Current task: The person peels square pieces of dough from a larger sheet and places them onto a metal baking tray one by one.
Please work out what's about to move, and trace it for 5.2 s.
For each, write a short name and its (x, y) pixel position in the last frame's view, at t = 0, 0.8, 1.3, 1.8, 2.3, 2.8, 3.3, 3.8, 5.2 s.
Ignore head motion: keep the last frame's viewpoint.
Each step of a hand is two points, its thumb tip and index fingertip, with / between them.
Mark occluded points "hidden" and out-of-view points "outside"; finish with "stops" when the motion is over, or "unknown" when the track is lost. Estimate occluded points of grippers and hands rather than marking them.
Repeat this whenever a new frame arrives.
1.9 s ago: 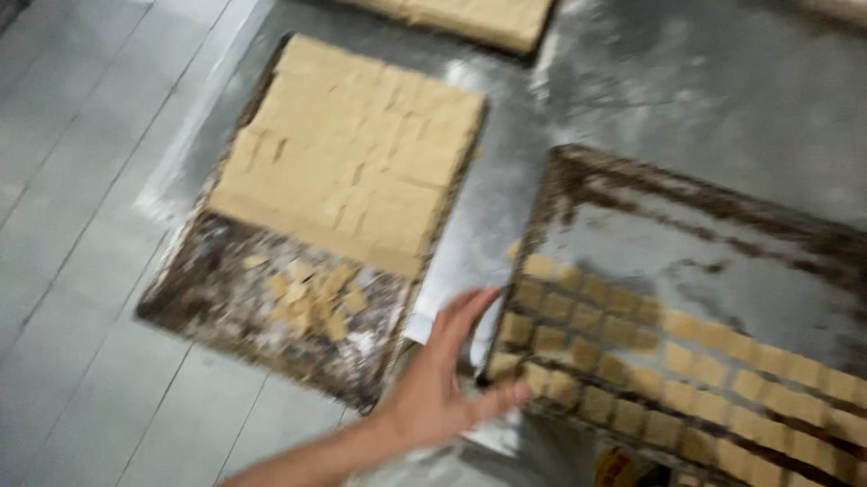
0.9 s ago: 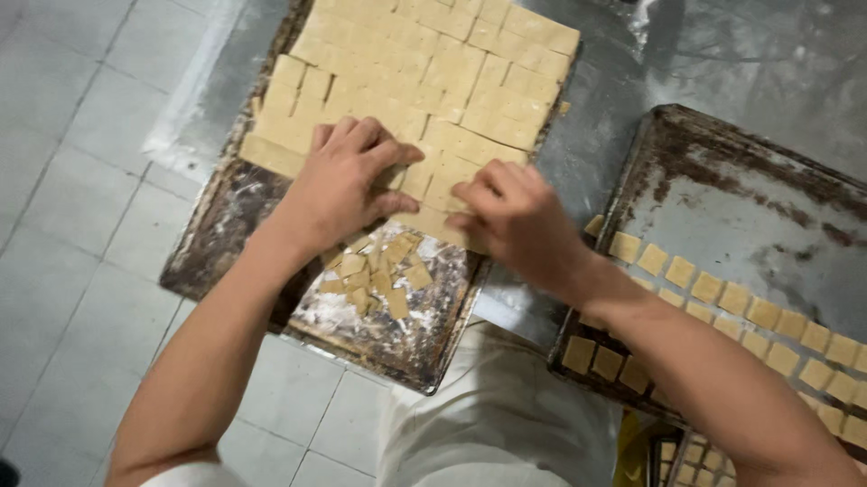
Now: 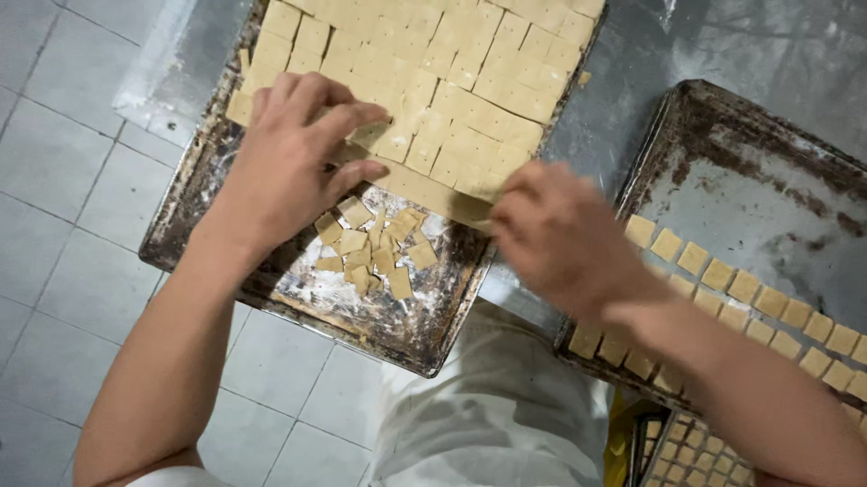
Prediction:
short strip of dough squares: (404, 146) (404, 146) (405, 156) (557, 184) (657, 204) (643, 219) (662, 226) (686, 233) (677, 204)
strip of dough squares: (474, 177) (452, 181) (444, 177) (700, 187) (737, 254) (765, 264) (778, 278) (771, 270) (746, 240)
left hand: (383, 175)/(378, 115) (393, 187)/(400, 134) (391, 166)/(395, 157) (621, 187)/(628, 180) (733, 226)/(727, 207) (731, 235)/(743, 207) (748, 262)/(763, 233) (774, 276)/(785, 241) (283, 111)/(280, 66)
right hand: (490, 222)/(506, 221) (422, 209)/(435, 181) (422, 205)/(434, 186) (720, 181)/(719, 180) (766, 242)/(766, 236) (761, 243)/(767, 213) (782, 289)/(811, 259) (801, 279)/(807, 252) (315, 139)/(332, 103)

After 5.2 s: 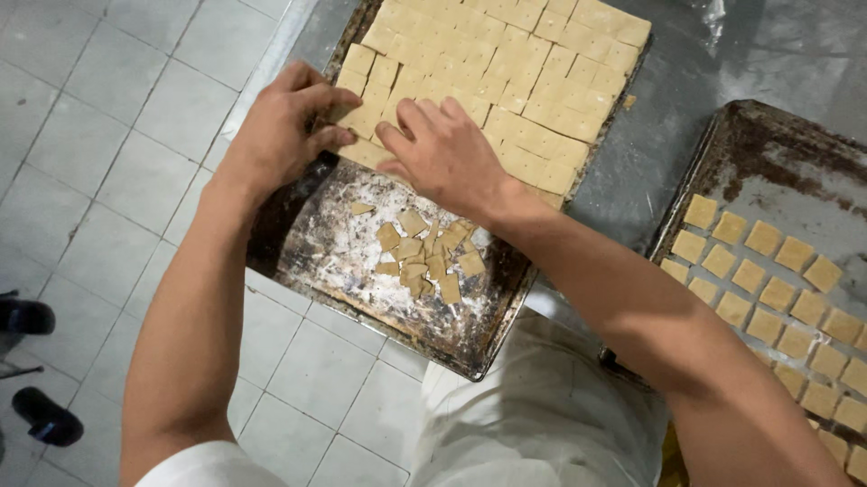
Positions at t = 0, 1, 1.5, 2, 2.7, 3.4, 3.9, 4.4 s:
short strip of dough squares: (352, 122) (359, 125) (447, 117) (711, 178) (816, 222) (732, 182) (733, 192) (787, 220)
strip of dough squares: hidden (403, 144) (525, 128) (783, 216) outside outside outside outside
left hand: (353, 138)/(354, 102) (351, 126)/(355, 110) (460, 100)/(464, 98) (818, 178)/(808, 177) outside (824, 219)/(853, 191) (835, 236)/outside outside
right hand: (377, 161)/(393, 132) (393, 146)/(394, 136) (556, 121)/(553, 122) (821, 204)/(815, 204) outside outside (850, 245)/outside outside

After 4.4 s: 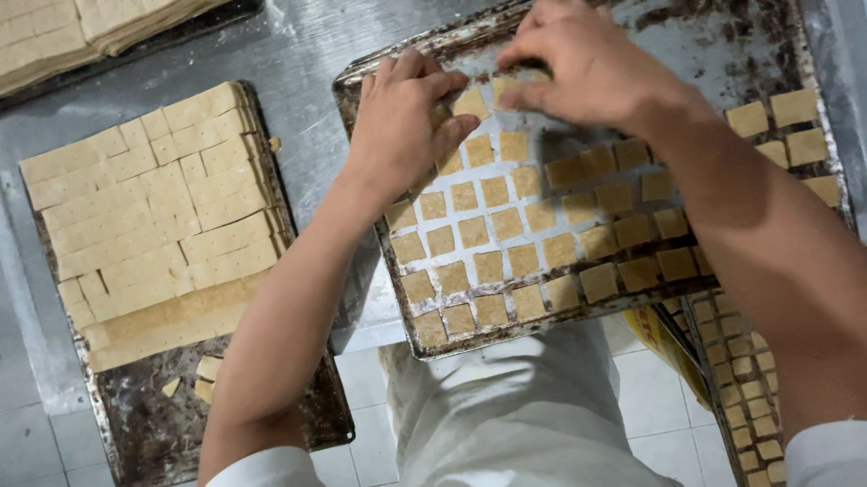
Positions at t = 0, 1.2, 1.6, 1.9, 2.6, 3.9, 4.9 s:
short strip of dough squares: (466, 106) (411, 111) stops
strip of dough squares: (512, 92) hidden (491, 73) stops
pair of dough squares: hidden hidden (151, 302) (151, 302) (173, 303) (390, 73) (426, 63)
pair of dough squares: hidden hidden (200, 281) (200, 281) (217, 279) (418, 68) (461, 51)
left hand: (467, 126)/(458, 84) (172, 274)/(146, 245) (181, 344)/(149, 316) (166, 337)/(149, 313) (157, 320)/(156, 304) (377, 94)/(366, 58) (420, 79)/(416, 45)
right hand: (500, 108)/(500, 64) (400, 177)/(413, 151) (224, 335)/(208, 299) (214, 323)/(208, 297) (189, 282)/(218, 275) (405, 92)/(400, 48) (452, 67)/(452, 27)

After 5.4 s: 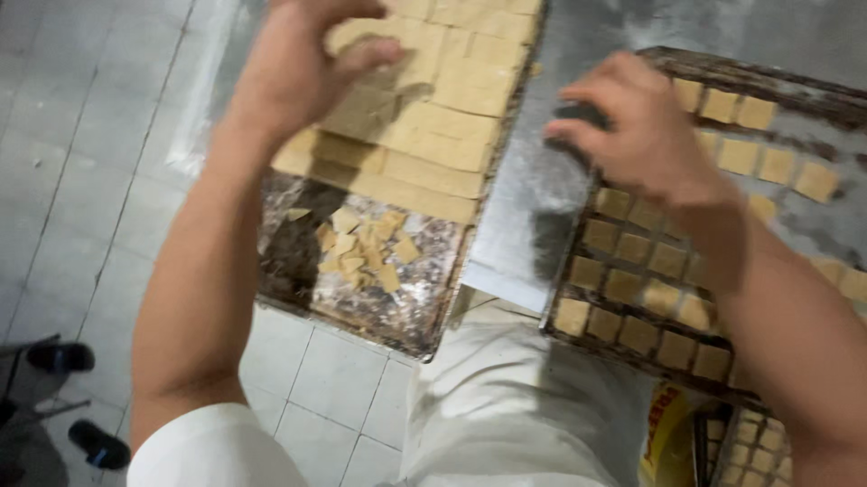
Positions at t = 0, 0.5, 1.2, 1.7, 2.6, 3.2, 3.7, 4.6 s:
pair of dough squares: hidden (278, 162) (285, 141) (340, 140) outside outside outside hidden
strip of dough squares: hidden (329, 178) (318, 152) (401, 125) outside outside outside outside
left hand: (401, 61)/(379, 16) (298, 177)/(278, 94) (275, 154)/(284, 139) (324, 139)/(331, 131) outside outside outside outside
right hand: (553, 138)/(566, 111) (321, 189)/(334, 154) (330, 166)/(329, 155) (400, 110)/(402, 117) outside outside outside outside

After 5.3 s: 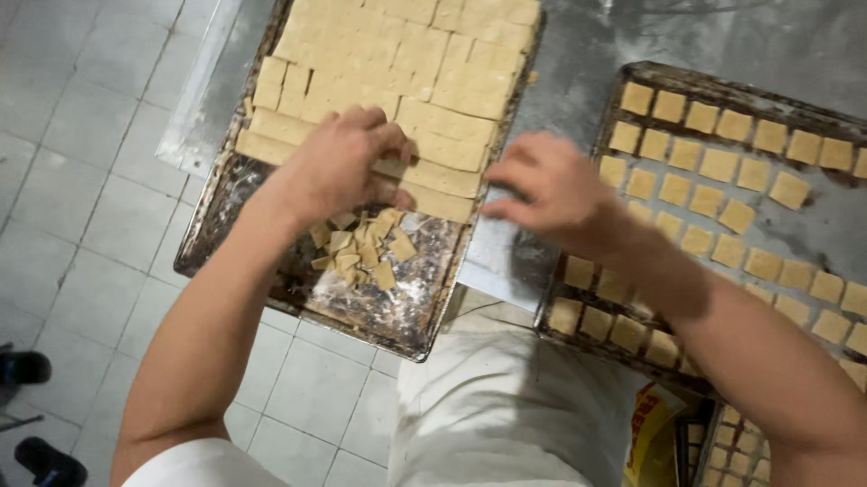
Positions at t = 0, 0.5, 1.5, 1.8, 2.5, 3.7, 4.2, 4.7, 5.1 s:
pair of dough squares: (410, 196) (410, 196) (450, 119) (656, 161) (803, 251) (852, 277) hidden hidden hidden
pair of dough squares: (450, 207) (450, 207) (518, 123) (773, 160) (842, 266) (860, 284) hidden hidden hidden
left hand: (413, 208)/(406, 156) (395, 196)/(393, 171) (446, 121)/(447, 112) (688, 162)/(689, 152) (851, 256)/(849, 241) outside (614, 156)/(624, 133) (323, 187)/(333, 93) (326, 166)/(317, 133)
right hand: (484, 219)/(489, 184) (434, 214)/(441, 190) (546, 126)/(546, 129) (832, 168)/(833, 168) outside outside (760, 198)/(767, 171) (371, 201)/(376, 177) (366, 184)/(363, 166)

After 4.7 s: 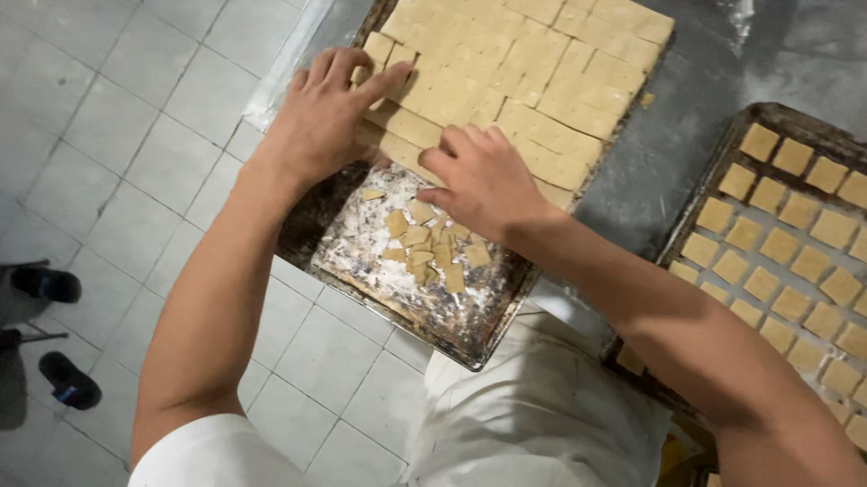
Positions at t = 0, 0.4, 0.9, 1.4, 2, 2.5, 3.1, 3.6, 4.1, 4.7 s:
short strip of dough squares: (368, 137) (368, 137) (384, 132) (480, 104) outside outside outside outside hidden hidden
short strip of dough squares: (413, 160) (413, 160) (412, 151) (573, 113) outside outside outside outside hidden hidden
left hand: (378, 167)/(407, 72) (386, 147)/(383, 111) (373, 141)/(382, 128) (475, 102)/(483, 90) outside outside outside outside outside (596, 161)/(595, 122)
right hand: (426, 191)/(435, 167) (422, 171)/(423, 152) (423, 167)/(416, 151) (624, 108)/(621, 112) outside outside outside outside outside (719, 256)/(739, 231)

